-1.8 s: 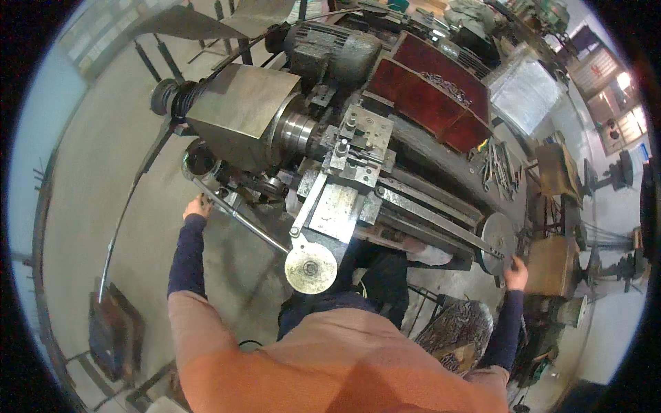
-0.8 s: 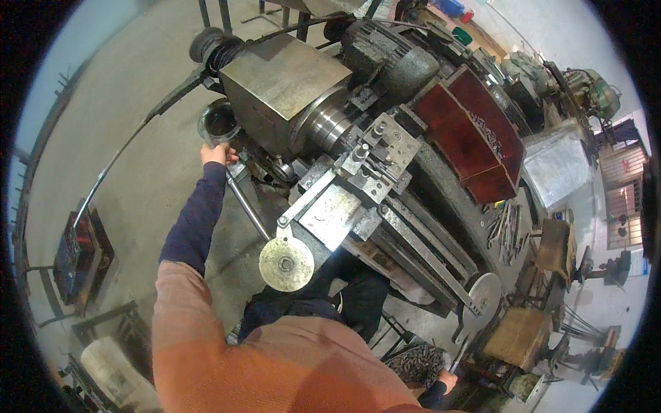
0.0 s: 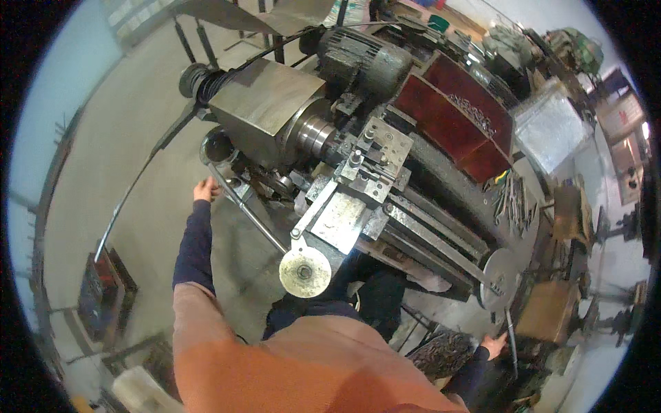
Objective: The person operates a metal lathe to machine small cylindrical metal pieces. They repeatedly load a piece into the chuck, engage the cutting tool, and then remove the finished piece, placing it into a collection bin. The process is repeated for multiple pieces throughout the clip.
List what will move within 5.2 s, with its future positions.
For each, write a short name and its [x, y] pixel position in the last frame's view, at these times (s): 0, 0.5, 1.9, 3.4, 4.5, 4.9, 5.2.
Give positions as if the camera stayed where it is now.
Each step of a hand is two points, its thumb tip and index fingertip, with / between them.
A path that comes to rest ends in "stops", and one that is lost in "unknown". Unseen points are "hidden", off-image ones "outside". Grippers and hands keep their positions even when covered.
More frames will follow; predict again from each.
small cylindrical metal piece: hidden hidden hidden [344, 234] [324, 231] [341, 168] [338, 148]
left hand: [217, 179]/[212, 178] [241, 187]/[231, 184] [206, 201]/[199, 198] [331, 236]/[338, 241] [314, 233]/[314, 241] [237, 205]/[241, 192] [140, 207]/[139, 196]
right hand: [489, 335]/[505, 333] [461, 330]/[466, 323] [341, 210]/[337, 192] [358, 266]/[343, 248] [337, 255]/[322, 240] [346, 180]/[345, 168] [341, 158]/[345, 150]

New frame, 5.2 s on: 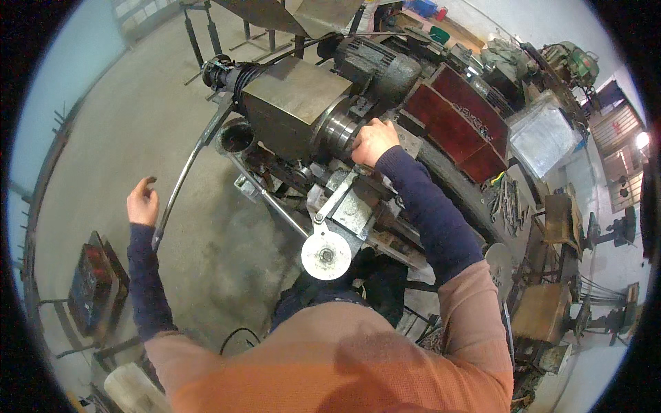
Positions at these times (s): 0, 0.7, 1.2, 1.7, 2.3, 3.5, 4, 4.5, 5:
long curved steel collet lever: [181, 178] [177, 179] [154, 145] [166, 149] stops
steel feed lever with brass-colored disc: [272, 201] [272, 201] [272, 201] [272, 201] [272, 201] [277, 204] [253, 244] [257, 238] [252, 239]
steel feed lever with large gray disc: [508, 325] [508, 325] [508, 325] [508, 325] [505, 324] [499, 323] [487, 333] [485, 330] [504, 316]
lathe tool carriage: [391, 157] [391, 157] [391, 157] [391, 157] [391, 157] [394, 159] [392, 169] stops
left hand: [154, 191]/[153, 179] [171, 211]/[163, 210] [130, 173]/[129, 171] [244, 188]/[238, 181] [223, 173]/[221, 172] [234, 166]/[232, 168] [198, 228]/[198, 230] [200, 218]/[201, 218] [196, 221]/[198, 231]
right hand: [359, 153]/[362, 147] [363, 155]/[359, 147] [366, 161]/[360, 149] [433, 209]/[434, 186] [497, 332]/[509, 324] [495, 331]/[500, 335] [480, 344]/[483, 349] [476, 343]/[479, 349] [503, 326]/[506, 330]

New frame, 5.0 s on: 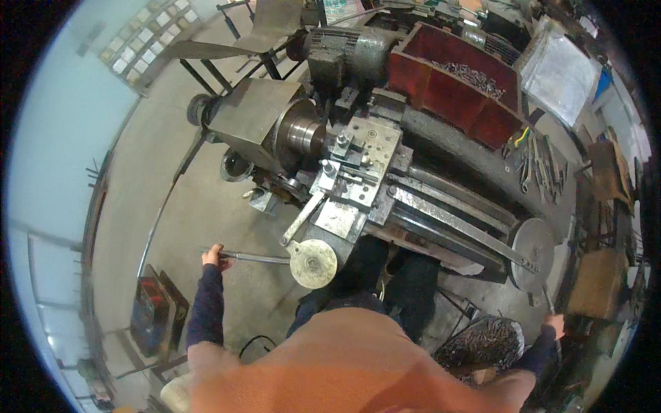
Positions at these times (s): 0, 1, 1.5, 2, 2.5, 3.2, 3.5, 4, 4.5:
long curved steel collet lever: [168, 196] [168, 196] [168, 196] [175, 227] [187, 216] hidden hidden hidden [184, 209]
steel feed lever with large gray disc: [549, 305] [561, 315] stops
small cylindrical metal piece: [325, 140] [325, 140] [325, 140] [328, 138] [444, 99] hidden hidden hidden hidden
small cylindrical metal piece: hidden hidden hidden hidden hidden hidden hidden [467, 366] [477, 306]
left hand: [217, 245]/[221, 253] [264, 200]/[260, 196] [217, 180]/[213, 175] [189, 225]/[176, 223] [198, 231]/[190, 230] [242, 193]/[240, 176] [276, 178]/[280, 161] [281, 196]/[284, 179] [327, 235]/[337, 222]
right hand: [551, 315]/[555, 319] [518, 307]/[527, 299] [396, 166]/[395, 145] [330, 135]/[338, 132] [439, 100]/[445, 98] [543, 326]/[551, 317] [476, 376]/[478, 372] [458, 372]/[466, 368] [458, 343]/[469, 312]

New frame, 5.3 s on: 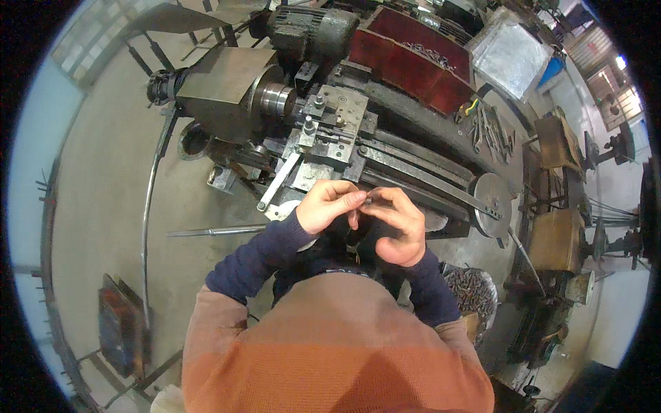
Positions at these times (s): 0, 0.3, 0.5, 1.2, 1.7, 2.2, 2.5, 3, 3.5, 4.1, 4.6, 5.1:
long curved steel collet lever: [149, 191] [149, 191] [149, 191] [149, 191] [149, 191] [152, 199] [152, 200] [130, 187] stops
steel feed lever with large gray disc: [528, 261] [528, 261] [528, 261] [528, 261] [528, 261] [528, 261] [528, 261] [528, 261] [528, 261] [529, 248] [516, 252] [496, 264]
small cylindrical metal piece: [368, 200] [359, 200] [353, 200] [352, 199] [350, 170] [303, 101] [300, 101] [302, 107] stops
left hand: [360, 195]/[363, 207] [354, 202]/[346, 205] [350, 200]/[340, 202] [346, 202]/[350, 191] [281, 197]/[285, 183] [156, 237]/[146, 235] [159, 232]/[150, 234] [116, 216]/[116, 211] [168, 165]/[167, 162] [199, 187]/[197, 175] [172, 236]/[172, 238] [166, 227]/[167, 229]
right hand: [382, 235]/[368, 208] [367, 236]/[359, 213] [360, 237]/[352, 211] [365, 238]/[351, 210] [378, 199]/[356, 182] [310, 104]/[312, 100] [305, 107]/[304, 102] [306, 108]/[308, 105] [342, 100]/[332, 78] [515, 234]/[519, 223] [516, 264]/[520, 262] [488, 282]/[497, 281]

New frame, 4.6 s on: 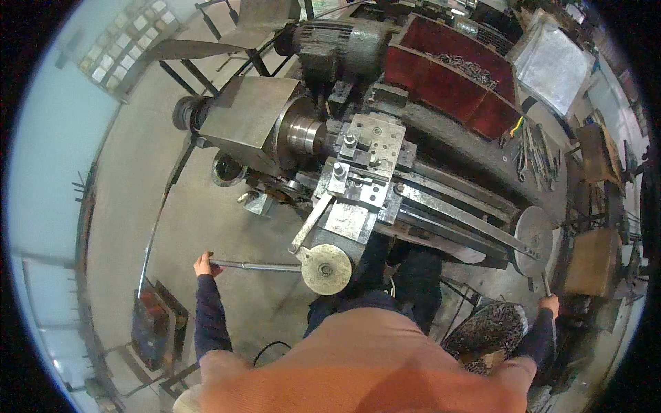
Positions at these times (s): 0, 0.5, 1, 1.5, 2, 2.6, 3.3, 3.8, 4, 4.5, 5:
long curved steel collet lever: [161, 212] [161, 212] [161, 212] [161, 212] [161, 212] [161, 212] [161, 212] [161, 212] [161, 212] [178, 208] [188, 224]
steel feed lever with brass-colored disc: [255, 266] [255, 262] [254, 259] [277, 227] [275, 235] [273, 236] [264, 231] stops
steel feed lever with large gray disc: [547, 289] [525, 302] [526, 303] [539, 299] [519, 302] [551, 298] [552, 310] stops
lathe tool carriage: [364, 165] [365, 164] [368, 161] [371, 152] [365, 159] [366, 159] [372, 154] stops
left hand: [210, 253]/[210, 253] [204, 244]/[205, 245] [205, 242]/[208, 243] [245, 184]/[246, 185] [241, 188]/[240, 187] [244, 187]/[242, 185] [263, 192]/[253, 191] [258, 203]/[250, 199] [230, 200]/[228, 193] [173, 233]/[173, 241] [199, 236]/[189, 242]
right hand: [546, 300]/[550, 298] [515, 317]/[524, 317] [520, 319]/[526, 319] [537, 309]/[542, 309] [511, 315]/[519, 315] [549, 289]/[554, 292] [428, 296]/[437, 281] [440, 295]/[440, 281] [424, 220]/[416, 193] [330, 158]/[330, 149] [331, 163]/[332, 151]

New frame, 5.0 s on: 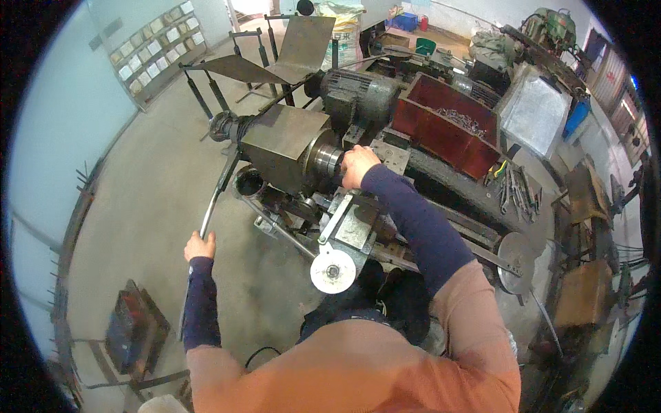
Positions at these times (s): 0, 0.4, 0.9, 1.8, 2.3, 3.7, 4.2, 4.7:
long curved steel collet lever: [208, 215] [208, 214] [228, 202] stops
small cylindrical metal piece: [343, 165] [346, 165] [374, 233] [390, 237] [426, 198] hidden hidden hidden
left hand: [212, 234]/[199, 238] [212, 233]/[201, 232] [374, 227]/[373, 234] [388, 226]/[399, 250] [360, 228]/[368, 235] [289, 205]/[285, 200] stops
right hand: [349, 179]/[350, 171] [353, 172]/[351, 164] [388, 258]/[381, 244] [406, 260]/[400, 240] [439, 221]/[433, 200] [471, 382]/[475, 384] [472, 377]/[477, 373] [470, 375]/[474, 379]

